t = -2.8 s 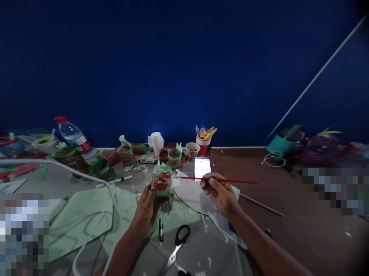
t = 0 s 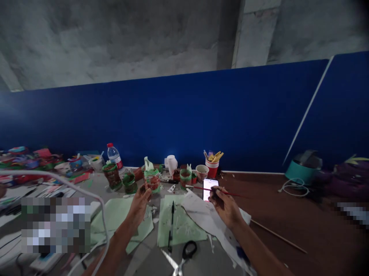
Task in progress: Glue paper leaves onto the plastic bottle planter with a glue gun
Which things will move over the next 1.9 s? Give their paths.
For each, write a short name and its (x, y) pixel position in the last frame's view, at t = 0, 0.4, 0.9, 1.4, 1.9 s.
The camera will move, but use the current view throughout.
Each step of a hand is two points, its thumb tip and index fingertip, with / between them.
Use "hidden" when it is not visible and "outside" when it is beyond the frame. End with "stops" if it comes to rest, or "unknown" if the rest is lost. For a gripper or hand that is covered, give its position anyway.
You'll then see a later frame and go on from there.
brown and green bottle planter: (152, 179) (136, 181) (120, 186) (126, 186) (142, 180)
left hand: (152, 187)/(150, 183) (137, 190)/(135, 187) (119, 192)/(119, 192) (125, 194)/(125, 192) (145, 187)/(143, 184)

